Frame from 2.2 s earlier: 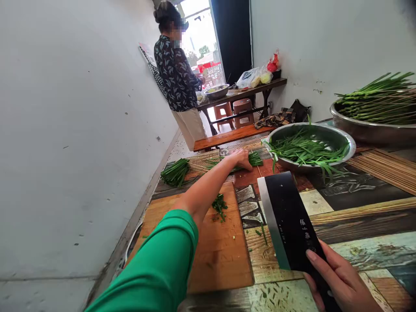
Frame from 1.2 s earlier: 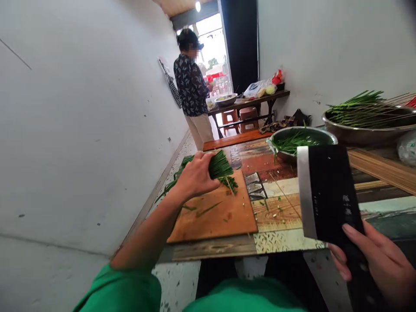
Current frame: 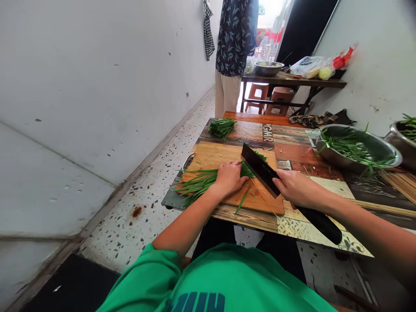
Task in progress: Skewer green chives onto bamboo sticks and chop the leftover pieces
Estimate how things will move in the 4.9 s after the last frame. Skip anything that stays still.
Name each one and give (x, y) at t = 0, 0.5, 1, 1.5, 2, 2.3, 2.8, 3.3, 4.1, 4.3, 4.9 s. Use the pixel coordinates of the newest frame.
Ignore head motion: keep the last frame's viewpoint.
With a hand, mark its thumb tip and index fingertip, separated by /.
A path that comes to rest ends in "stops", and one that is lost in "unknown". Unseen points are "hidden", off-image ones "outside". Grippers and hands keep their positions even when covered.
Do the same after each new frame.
black cleaver: (274, 182) (261, 170) (289, 159) (272, 181) (256, 193) (253, 193) (235, 177) (299, 174) (317, 181) stops
single skewer of green chives: (226, 177) (227, 176) (228, 173) (232, 176) (239, 172) (244, 168) (243, 166) (239, 172) stops
handful of long chive tips: (190, 188) (192, 189) (200, 181) (199, 185) (194, 189) (194, 189) (200, 191) (197, 186) (344, 127) (398, 97) hidden
left hand: (248, 178)/(241, 169) (248, 178)/(243, 169) (261, 172)/(250, 166) (248, 196)/(232, 168) (230, 189)/(222, 179) (230, 189)/(222, 178) (228, 188)/(222, 181) (213, 182)/(216, 177) (369, 115)/(376, 109) (399, 109)/(405, 93) (281, 141)/(272, 140)
right hand: (274, 178)/(274, 184) (260, 170)/(262, 176) (290, 158)/(287, 162) (275, 181)/(278, 187) (258, 193)/(261, 198) (253, 193)/(257, 197) (237, 183)/(240, 185) (301, 177)/(304, 179) (317, 190)/(325, 185) (315, 191)/(323, 186) (285, 194)/(288, 198)

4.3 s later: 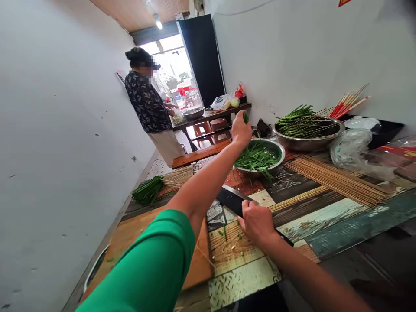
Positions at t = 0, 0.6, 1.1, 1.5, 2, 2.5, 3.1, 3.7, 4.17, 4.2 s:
black cleaver: (240, 206) (239, 206) (239, 206) (239, 206) hidden hidden (241, 207) (223, 212) (210, 226) (208, 225)
single skewer of green chives: (168, 237) (168, 237) (171, 227) (159, 217) (140, 170) (153, 181) hidden hidden hidden hidden
small heap of chopped chives: (186, 210) (186, 210) (186, 210) (186, 210) (186, 210) (186, 210) (186, 210) (194, 213) stops
left hand: (250, 125)/(247, 115) (177, 193)/(177, 192) (168, 248)/(158, 222) (167, 234)/(149, 212) (136, 185)/(136, 176) (152, 183)/(148, 182) (167, 203)/(175, 198) (186, 202)/(191, 195) stops
right hand: (241, 216)/(246, 206) (203, 247)/(213, 245) (195, 242)/(201, 244) (164, 239)/(177, 240) (161, 180)/(166, 180) (168, 181)/(174, 182) (252, 220)/(254, 206) (227, 214)/(228, 219) (213, 225)/(214, 228) (212, 226)/(213, 229)

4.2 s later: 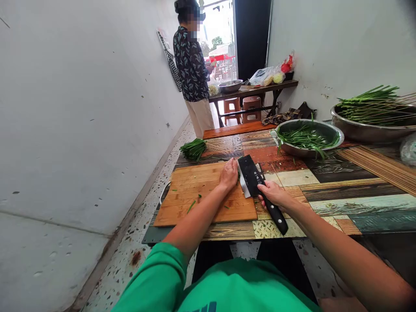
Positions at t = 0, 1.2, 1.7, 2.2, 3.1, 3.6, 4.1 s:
black cleaver: (255, 185) outside (341, 195) (322, 181) (329, 188) stops
small heap of chopped chives: (237, 174) (293, 117) hidden hidden hidden hidden hidden
single bare bamboo stick: hidden (291, 202) (291, 202) (291, 202) (294, 206) (388, 192) hidden
left hand: (236, 162)/(234, 159) (304, 110)/(298, 118) (197, 169)/(197, 176) (166, 208)/(169, 210) (182, 210)/(182, 212) stops
right hand: (258, 186)/(259, 188) outside (367, 212)/(361, 204) (325, 190)/(337, 189) (319, 218)/(315, 219) (405, 209)/(412, 211) (379, 172)/(388, 183)

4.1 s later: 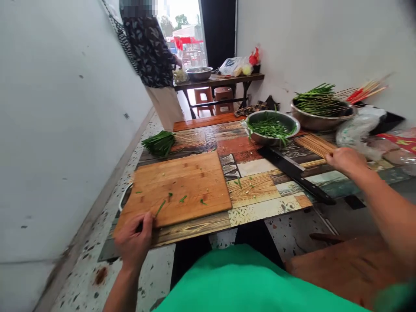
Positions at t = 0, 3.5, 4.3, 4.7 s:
bundle of dark green chive skewers: (161, 143) (303, 71) (401, 44) (378, 66)
left hand: (150, 214)/(152, 216) (215, 140)/(215, 147) (324, 90)/(314, 96) (333, 91)/(325, 89)
right hand: (323, 153)/(329, 161) (349, 70)/(337, 85) outside (409, 71)/(401, 80)

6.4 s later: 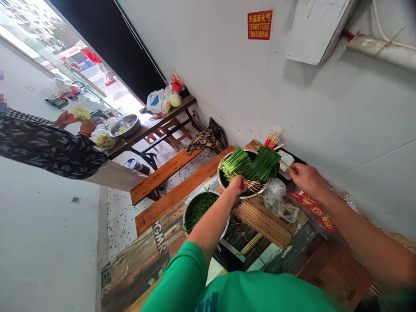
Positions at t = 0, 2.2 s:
bundle of dark green chive skewers: (266, 163) (241, 162)
bunch of light green stalk skewers: (238, 166) (241, 182)
left hand: (244, 179)/(245, 180) (232, 159)/(234, 161)
right hand: (288, 169)/(288, 171) (254, 166)/(257, 172)

